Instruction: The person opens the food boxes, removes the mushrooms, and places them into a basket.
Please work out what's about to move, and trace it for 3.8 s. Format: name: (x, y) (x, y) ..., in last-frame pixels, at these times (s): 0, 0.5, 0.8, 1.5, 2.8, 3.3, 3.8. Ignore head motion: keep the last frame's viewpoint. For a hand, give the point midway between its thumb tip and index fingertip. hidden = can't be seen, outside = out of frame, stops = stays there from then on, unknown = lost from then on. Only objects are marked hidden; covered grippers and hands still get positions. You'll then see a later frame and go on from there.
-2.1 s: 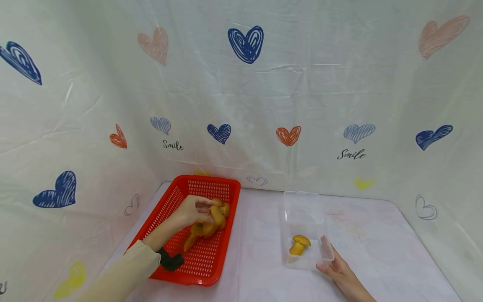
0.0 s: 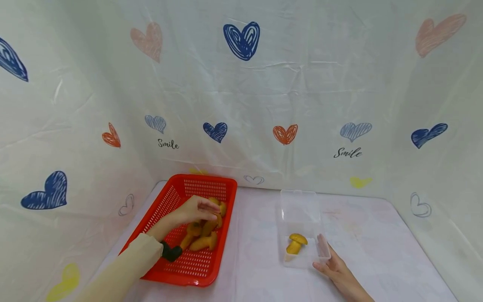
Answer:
yellow-brown mushroom: (296, 243) (296, 243) (296, 243) (296, 243) (299, 249) (306, 245) (306, 247)
left hand: (215, 215) (239, 202) (256, 204) (297, 230) (307, 240) (304, 243) (308, 245)

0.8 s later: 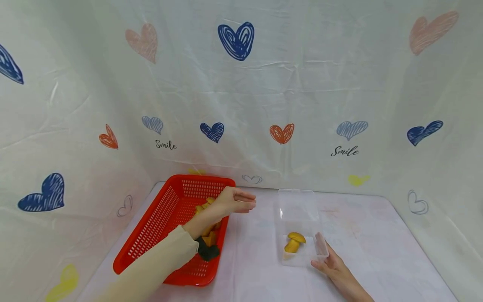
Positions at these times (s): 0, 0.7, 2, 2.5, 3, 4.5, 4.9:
yellow-brown mushroom: (294, 242) (294, 242) (297, 248) (304, 244) (305, 246) (308, 234) (301, 224)
left hand: (254, 203) (295, 229) (305, 239) (302, 241) (306, 244) (313, 230) (306, 220)

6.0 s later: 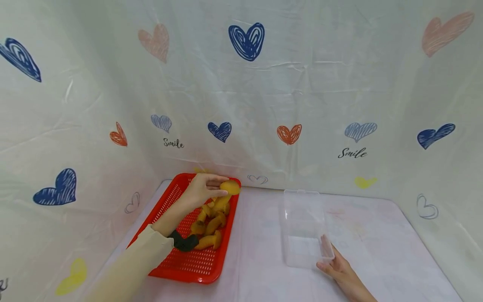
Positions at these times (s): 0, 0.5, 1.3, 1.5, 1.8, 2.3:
yellow-brown mushroom: (226, 194) (194, 200) (184, 216) (184, 219) (185, 222) (185, 223)
left hand: (225, 188) (192, 194) (181, 213) (182, 215) (184, 218) (182, 220)

